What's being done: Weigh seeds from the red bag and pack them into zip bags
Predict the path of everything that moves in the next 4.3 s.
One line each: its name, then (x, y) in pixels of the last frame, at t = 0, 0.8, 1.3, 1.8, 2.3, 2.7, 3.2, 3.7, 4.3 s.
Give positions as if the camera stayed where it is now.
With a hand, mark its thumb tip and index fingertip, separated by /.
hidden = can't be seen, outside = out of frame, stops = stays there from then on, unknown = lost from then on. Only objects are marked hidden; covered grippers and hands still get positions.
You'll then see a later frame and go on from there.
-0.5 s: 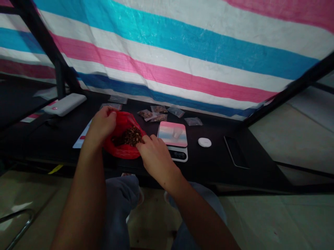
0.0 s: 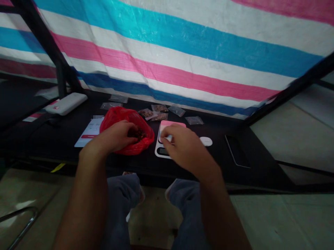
left hand: (136, 138)/(139, 134) (135, 135)/(137, 135) (135, 131)/(139, 130) (139, 130)/(144, 130) (169, 125)/(174, 124) (178, 128)/(182, 132) (178, 128)/(186, 124) (179, 126)/(186, 123) (142, 137)/(143, 131)
right hand: (163, 141)/(161, 144) (181, 155)/(191, 160) (182, 155)/(193, 159) (189, 131)/(195, 142) (190, 127)/(195, 140) (192, 127)/(197, 139) (191, 127)/(194, 137) (189, 128)/(191, 136) (182, 130)/(183, 134)

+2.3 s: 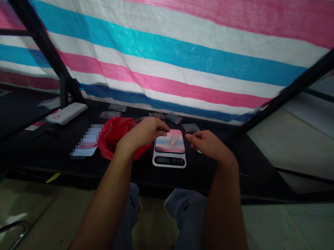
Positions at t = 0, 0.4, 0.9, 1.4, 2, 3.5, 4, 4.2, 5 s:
left hand: (165, 133)/(169, 132) (174, 136)/(178, 140) (174, 136)/(181, 132) (174, 134)/(182, 131) (139, 145)/(140, 139) (175, 135)/(182, 135) (176, 136)/(183, 132) (177, 136)/(183, 132) (140, 146)/(143, 141)
right hand: (186, 135)/(191, 147) (188, 135)/(193, 147) (186, 135)/(190, 145) (185, 136)/(187, 143) (178, 138)/(179, 141) (183, 135)/(182, 139) (182, 135)/(182, 138) stops

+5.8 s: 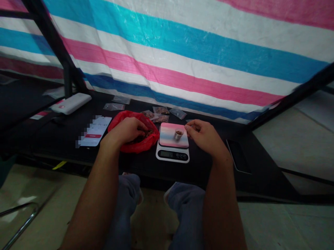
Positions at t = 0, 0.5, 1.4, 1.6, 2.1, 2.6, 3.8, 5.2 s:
left hand: (144, 133)/(149, 133) (150, 127)/(154, 126) (183, 130)/(189, 132) (182, 131)/(188, 132) (182, 131)/(187, 128) (166, 127)/(172, 125) (190, 167)/(193, 169) (178, 124)/(181, 125)
right hand: (185, 126)/(184, 130) (187, 125)/(186, 125) (191, 129)/(190, 132) (189, 146)/(190, 147) (185, 141)/(183, 143) (190, 129)/(185, 130) (184, 125)/(182, 123) (189, 124)/(185, 124)

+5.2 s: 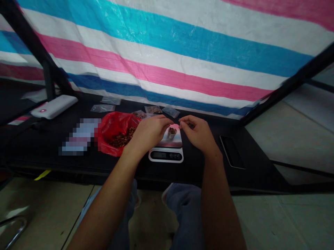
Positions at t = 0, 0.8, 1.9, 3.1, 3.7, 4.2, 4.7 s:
left hand: (169, 124)/(173, 125) (139, 135)/(144, 135) (158, 125)/(162, 121) (174, 127)/(184, 127) (173, 128)/(181, 126) (176, 129)/(185, 130) (175, 131)/(185, 132)
right hand: (181, 123)/(177, 123) (173, 122)/(170, 123) (179, 122)/(176, 123) (178, 127)/(173, 127) (174, 129)/(172, 129) (178, 124)/(179, 121) (181, 124)/(183, 120)

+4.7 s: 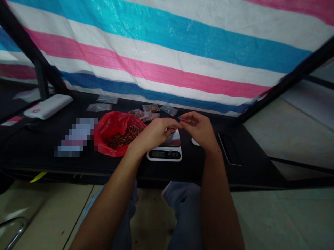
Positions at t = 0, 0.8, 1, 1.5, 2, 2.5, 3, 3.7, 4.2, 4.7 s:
left hand: (173, 130)/(183, 130) (162, 133)/(167, 130) (161, 132)/(167, 130) (169, 123)/(173, 125) (170, 128)/(172, 131) (170, 128)/(173, 131) (152, 139)/(155, 139) (165, 130)/(168, 131) (167, 129)/(170, 129) (169, 129)/(172, 127)
right hand: (179, 123)/(181, 119) (173, 125)/(172, 120) (171, 125)/(170, 121) (172, 125)/(171, 123) (175, 124)/(172, 122) (175, 152)/(172, 153) (176, 151)/(173, 153) (176, 127)/(172, 128) (178, 127)/(174, 129) (173, 141)/(170, 144)

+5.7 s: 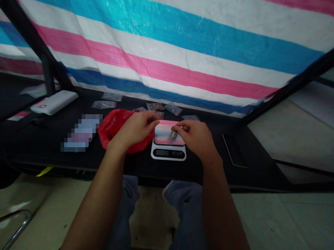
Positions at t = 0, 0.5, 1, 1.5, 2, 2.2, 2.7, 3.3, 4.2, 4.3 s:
clear zip bag: (173, 109) (173, 109) (173, 109) (179, 101) (161, 126) (162, 125) (161, 127) (163, 128) (171, 122) (171, 121)
left hand: (160, 121)/(162, 123) (154, 118)/(156, 119) (140, 111)/(141, 112) (145, 110)/(146, 108) (168, 135)/(171, 117) (168, 131)/(169, 120) (166, 130)/(166, 122) (168, 134)/(171, 125) (175, 131)/(175, 112) (175, 131)/(175, 111)
right hand: (176, 128)/(174, 129) (198, 121)/(195, 115) (176, 115)/(183, 104) (182, 108)/(186, 98) (166, 135)/(163, 122) (176, 127)/(178, 114) (176, 136)/(174, 130) (175, 135)/(170, 129) (173, 121)/(172, 111) (173, 121)/(173, 112)

